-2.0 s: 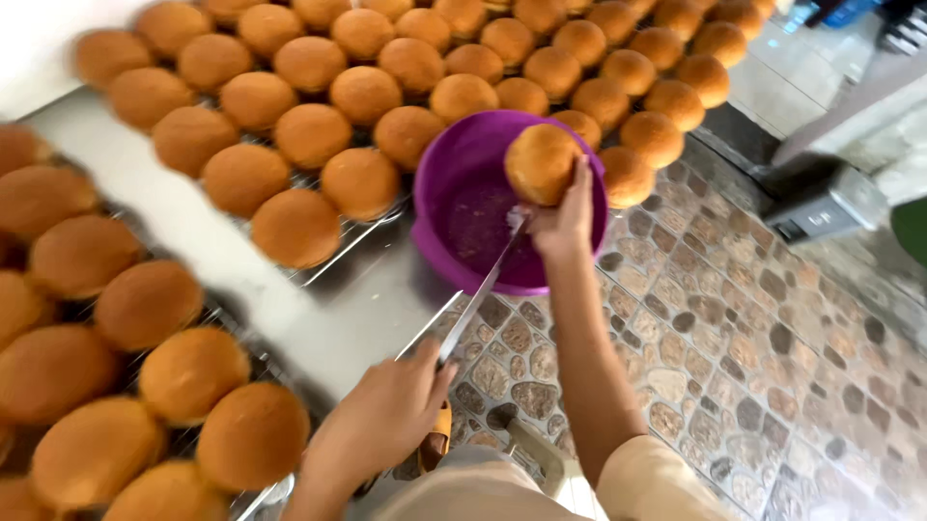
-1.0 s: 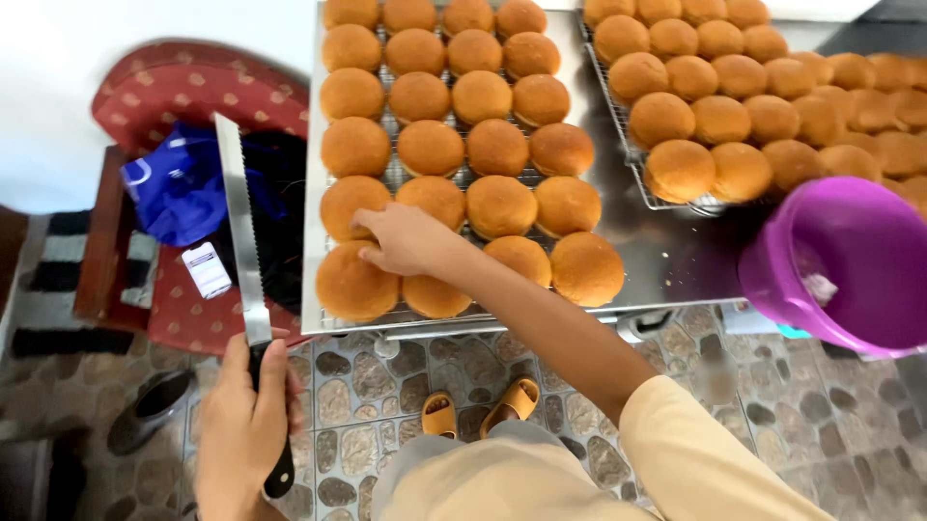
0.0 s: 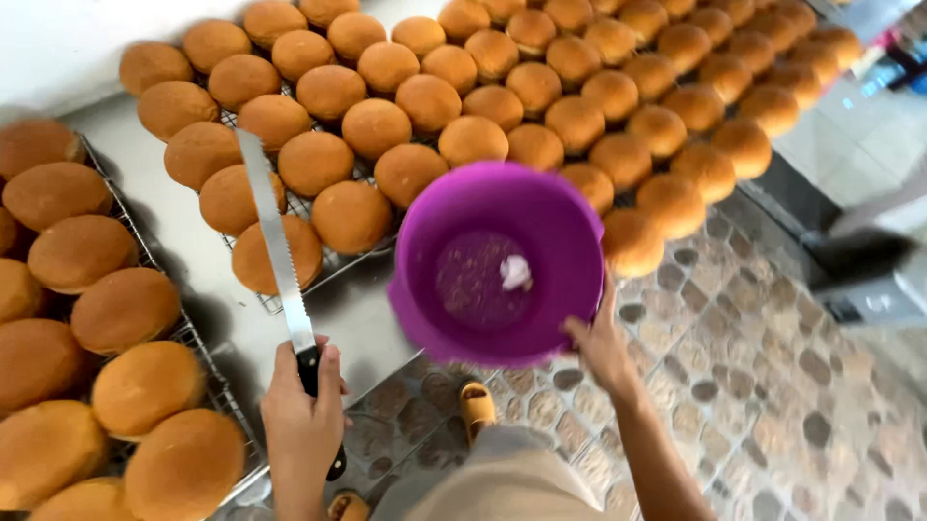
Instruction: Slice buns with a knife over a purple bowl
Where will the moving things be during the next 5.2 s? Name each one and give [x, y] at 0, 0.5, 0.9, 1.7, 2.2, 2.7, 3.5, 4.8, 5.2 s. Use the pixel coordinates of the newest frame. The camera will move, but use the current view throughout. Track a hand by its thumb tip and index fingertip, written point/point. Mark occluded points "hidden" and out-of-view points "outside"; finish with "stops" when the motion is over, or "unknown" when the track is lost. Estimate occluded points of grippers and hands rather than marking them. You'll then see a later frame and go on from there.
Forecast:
serrated knife with black handle: [284, 275] [271, 359] [183, 353] [199, 340] [351, 337] [381, 342] [382, 356] [395, 361] [388, 364]
purple plastic bowl: [498, 265] [416, 337] [378, 369] [380, 353] stops
round golden bun: [474, 142] [474, 142] [474, 142] [466, 126] [377, 219] [407, 252] [411, 268] [386, 280] [364, 270]
left hand: [327, 352]/[328, 351] [334, 398]/[309, 417] [274, 420]/[248, 419] [276, 407]/[256, 423] [387, 422]/[388, 416] [403, 438]/[398, 446] [411, 460]/[398, 473] [417, 398]/[403, 397] [408, 395]/[400, 397]
right hand: [563, 312]/[605, 257] [515, 314]/[522, 263] [513, 147]/[514, 134] [496, 125]/[472, 111] [423, 198]/[364, 201] [459, 226]/[379, 234] [449, 251]/[390, 257] [414, 260]/[386, 263] [388, 259]/[364, 260]

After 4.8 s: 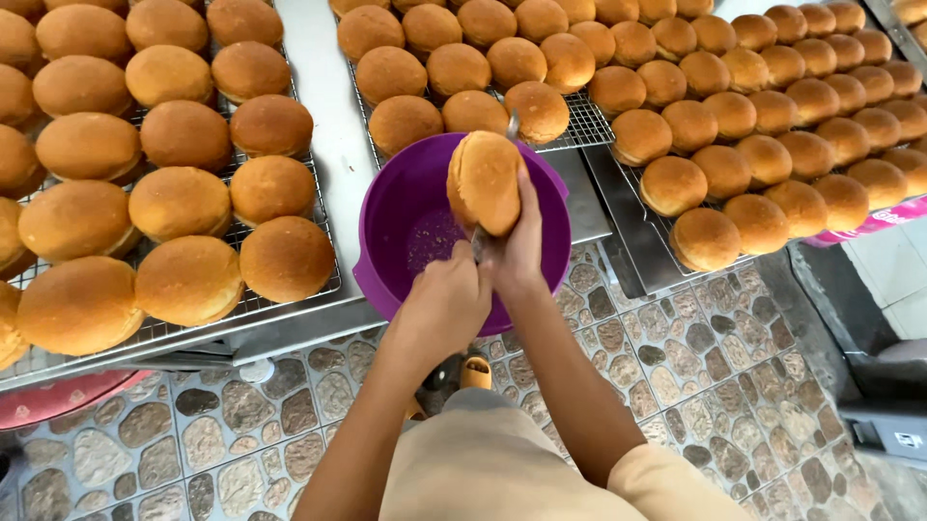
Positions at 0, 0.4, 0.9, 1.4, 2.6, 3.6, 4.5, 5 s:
serrated knife with black handle: [479, 240] [477, 235] [419, 171] [480, 86] [522, 200] [489, 255] hidden hidden
round golden bun: [485, 182] [471, 166] [588, 84] [571, 127] [600, 98] stops
round golden bun: [565, 62] [565, 62] [565, 62] [565, 62] [564, 140] [514, 196] hidden hidden
left hand: [490, 273]/[470, 278] [489, 261]/[472, 272] [410, 255]/[412, 237] [474, 138]/[455, 163] [506, 285]/[497, 286] [498, 285]/[478, 292] [392, 230]/[385, 238] [477, 152]/[463, 166]
right hand: [527, 161]/[496, 163] [509, 149]/[477, 155] [623, 69]/[601, 68] [595, 75]/[596, 83] [618, 141]/[540, 122] [548, 167]/[517, 171] [543, 161]/[572, 129] [588, 58]/[613, 42]

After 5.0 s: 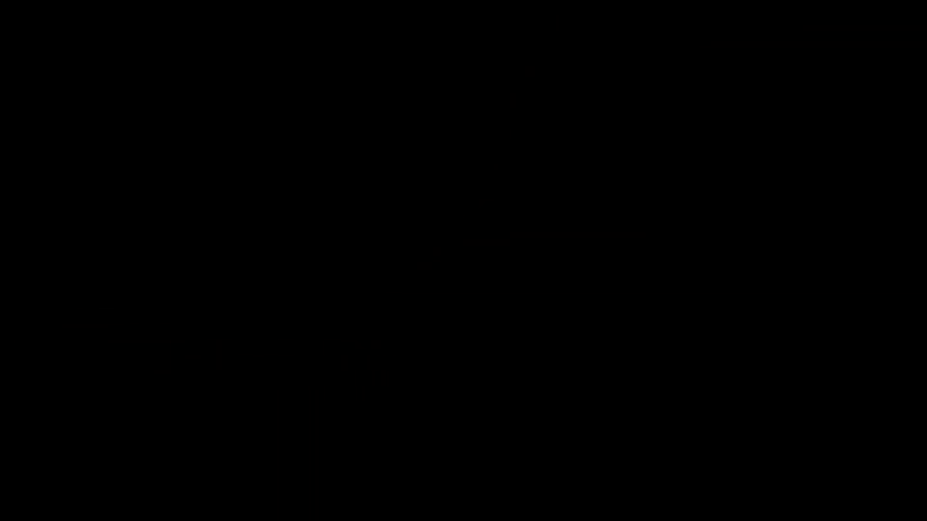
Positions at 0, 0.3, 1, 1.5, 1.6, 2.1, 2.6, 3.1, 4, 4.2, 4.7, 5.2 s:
serrated knife with black handle: hidden hidden [417, 137] [409, 147] [413, 152] [493, 215] [462, 288] [453, 321] [468, 323] [457, 340] [419, 118] [415, 88]
round golden bun: [506, 89] [506, 89] [506, 89] [506, 74] [505, 49] [517, 162] [494, 232] [471, 263] [451, 258] [453, 230] [540, 52] [513, 74]
left hand: [433, 249]/[424, 259] [444, 211]/[435, 224] [430, 178]/[425, 192] [422, 205]/[421, 212] [428, 214]/[427, 217] [492, 311]/[487, 299] [470, 373]/[457, 386] [467, 355]/[455, 361] [479, 350]/[471, 339] [458, 398]/[452, 389] [418, 183]/[400, 191] [415, 141]/[403, 132]
right hand: [557, 121]/[582, 101] [565, 86]/[588, 74] [537, 93]/[548, 103] [489, 63]/[530, 61] [492, 55]/[528, 31] [568, 143]/[502, 143] [532, 218]/[492, 211] [513, 237]/[481, 237] [483, 239]/[462, 231] [488, 208]/[464, 204] [553, 32]/[549, 38] [506, 71]/[517, 80]

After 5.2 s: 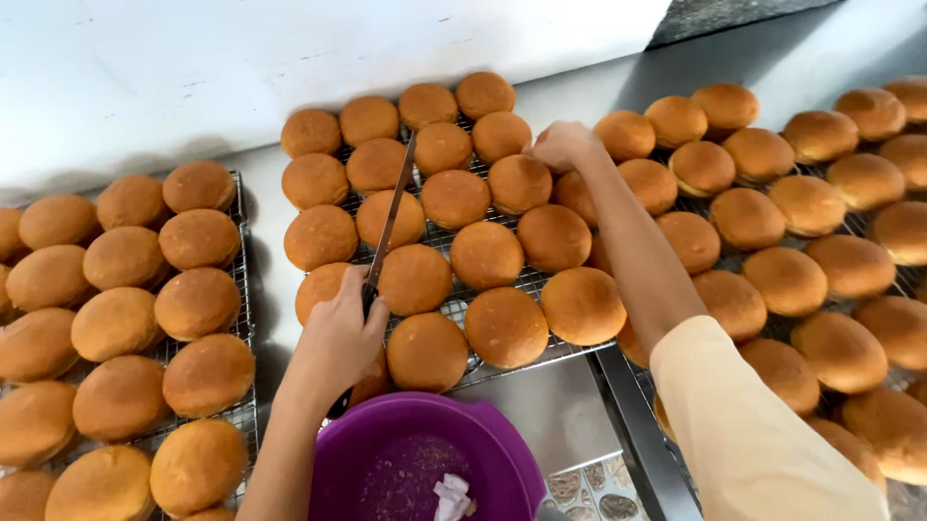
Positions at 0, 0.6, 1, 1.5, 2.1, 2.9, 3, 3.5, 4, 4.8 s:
serrated knife with black handle: [388, 232] [342, 297] [444, 392] outside outside outside outside outside [404, 213] [338, 229]
round golden bun: [501, 137] [484, 106] [501, 268] [482, 446] [464, 455] [398, 472] [400, 465] [431, 308] [505, 116] [498, 128]
round golden bun: [485, 95] [485, 95] [485, 95] [485, 95] [485, 95] [485, 95] [485, 95] [485, 95] [485, 95] [478, 69]
left hand: [383, 304]/[375, 280] [343, 396]/[336, 357] [428, 518]/[420, 452] outside outside outside outside outside [401, 264]/[390, 264] [341, 290]/[333, 299]
right hand: [518, 156]/[533, 160] [480, 118]/[516, 77] [557, 251]/[490, 236] [542, 418]/[479, 388] [499, 419]/[471, 393] [448, 414]/[428, 393] [449, 412]/[429, 385] [494, 267]/[472, 248] [526, 88]/[534, 91] [471, 73]/[511, 62]

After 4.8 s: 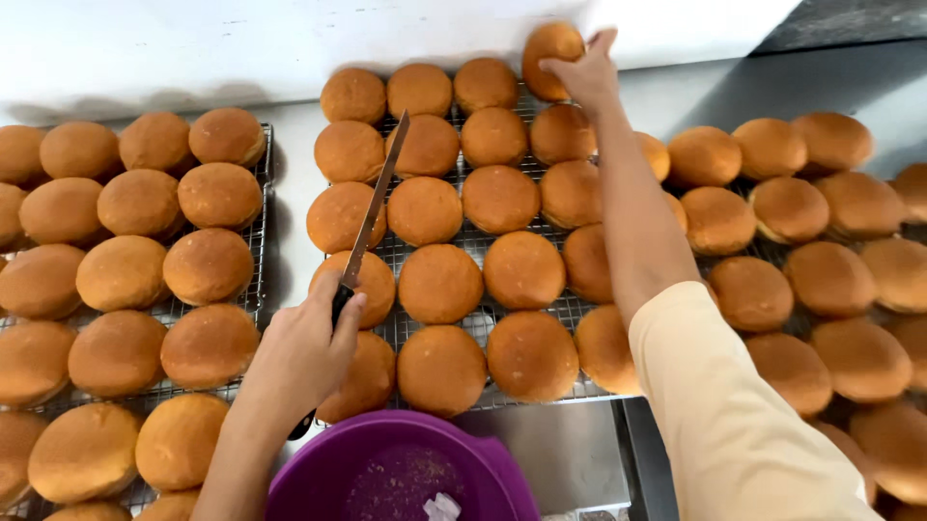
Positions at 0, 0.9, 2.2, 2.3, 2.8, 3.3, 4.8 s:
serrated knife with black handle: [366, 232] outside outside outside outside [385, 330] [283, 368]
round golden bun: [552, 59] [506, 466] [412, 499] [426, 485] [437, 425] [606, 90] [565, 81]
round golden bun: [485, 85] [485, 85] [485, 85] [485, 85] [485, 85] [485, 85] [473, 60]
left hand: [359, 302]/[349, 307] outside outside outside outside [368, 427]/[363, 427] [288, 460]/[291, 435]
right hand: [543, 62]/[590, 56] [575, 467]/[501, 407] [454, 502]/[433, 457] [467, 483]/[445, 443] [480, 435]/[463, 387] [644, 80]/[636, 74] [461, 75]/[500, 37]

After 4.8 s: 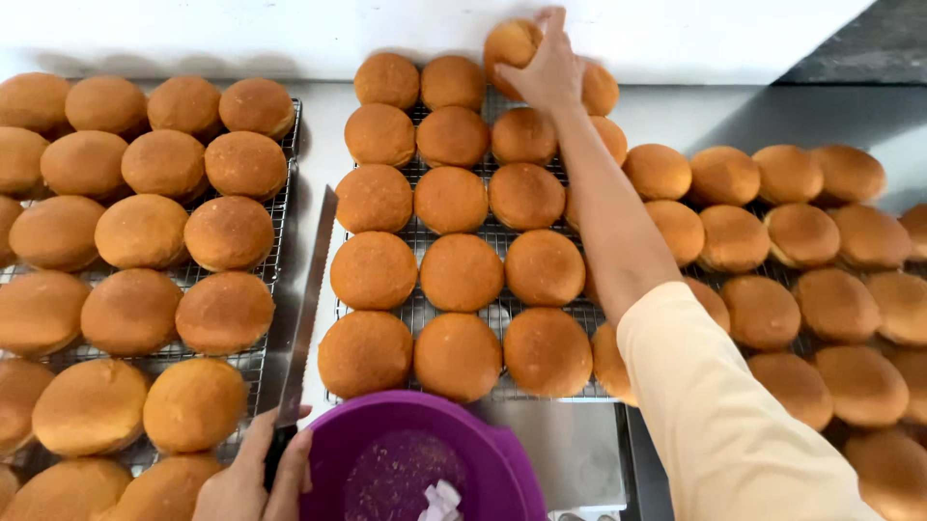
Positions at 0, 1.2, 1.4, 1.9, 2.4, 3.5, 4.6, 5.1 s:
serrated knife with black handle: [303, 340] outside outside outside outside [380, 216] [392, 318] outside
round golden bun: [513, 56] [458, 520] [442, 506] outside outside [529, 66] hidden [474, 228]
round golden bun: [523, 137] [523, 137] [523, 137] [523, 137] [523, 137] [523, 137] [523, 145] [488, 430]
left hand: [302, 431]/[305, 408] outside outside outside outside [375, 277]/[363, 284] [379, 420]/[374, 389] outside
right hand: [499, 70]/[541, 36] [506, 493]/[474, 445] [491, 497]/[464, 449] [457, 495]/[435, 460] [439, 514]/[428, 435] [549, 49]/[567, 52] [571, 126]/[543, 107] [562, 436]/[489, 378]

